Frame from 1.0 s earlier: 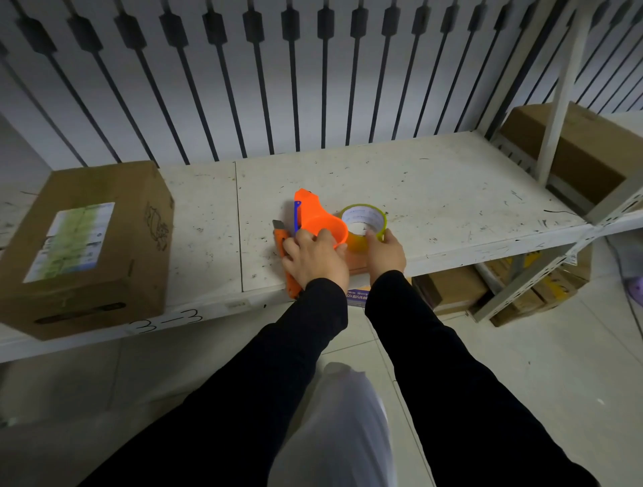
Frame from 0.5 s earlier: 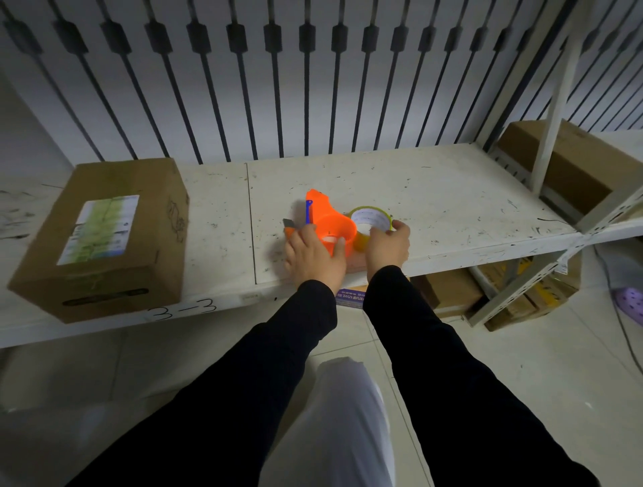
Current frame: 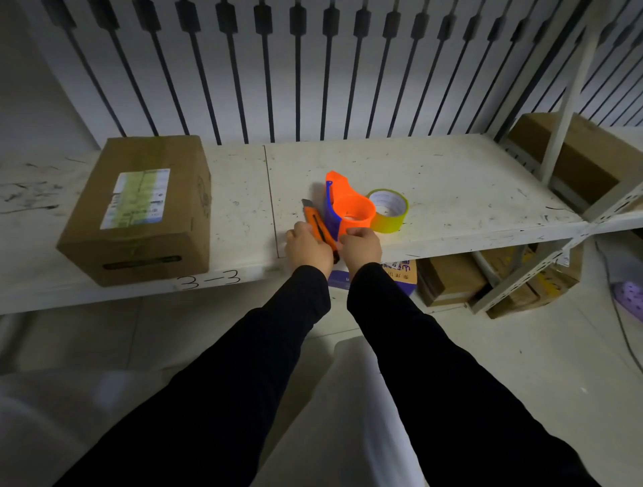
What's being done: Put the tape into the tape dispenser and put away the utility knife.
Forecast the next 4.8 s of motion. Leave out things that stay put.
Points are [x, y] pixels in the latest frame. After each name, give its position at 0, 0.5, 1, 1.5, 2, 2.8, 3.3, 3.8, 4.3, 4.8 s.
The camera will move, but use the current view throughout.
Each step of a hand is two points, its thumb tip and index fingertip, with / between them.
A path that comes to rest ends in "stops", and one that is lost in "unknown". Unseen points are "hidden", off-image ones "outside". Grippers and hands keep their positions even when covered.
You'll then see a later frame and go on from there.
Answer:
orange utility knife: [320, 228] [314, 233] [279, 221] [276, 222] [279, 212] [275, 214] [275, 209] [266, 217] [267, 207] [285, 234]
left hand: [312, 238]/[310, 227] [303, 251]/[315, 255] [282, 226]/[288, 233] [270, 224]/[284, 243] [257, 205]/[290, 224] [260, 209]/[287, 230] [260, 202]/[290, 223] [253, 201]/[289, 229] [255, 200]/[276, 215] [290, 238]/[296, 242]
right hand: [342, 239]/[340, 237] [310, 243]/[316, 247] [293, 250]/[288, 249] [281, 221]/[272, 223] [271, 212]/[258, 226] [266, 213]/[254, 228] [264, 206]/[248, 227] [254, 227]/[244, 231] [261, 221]/[261, 231] [293, 242]/[286, 245]

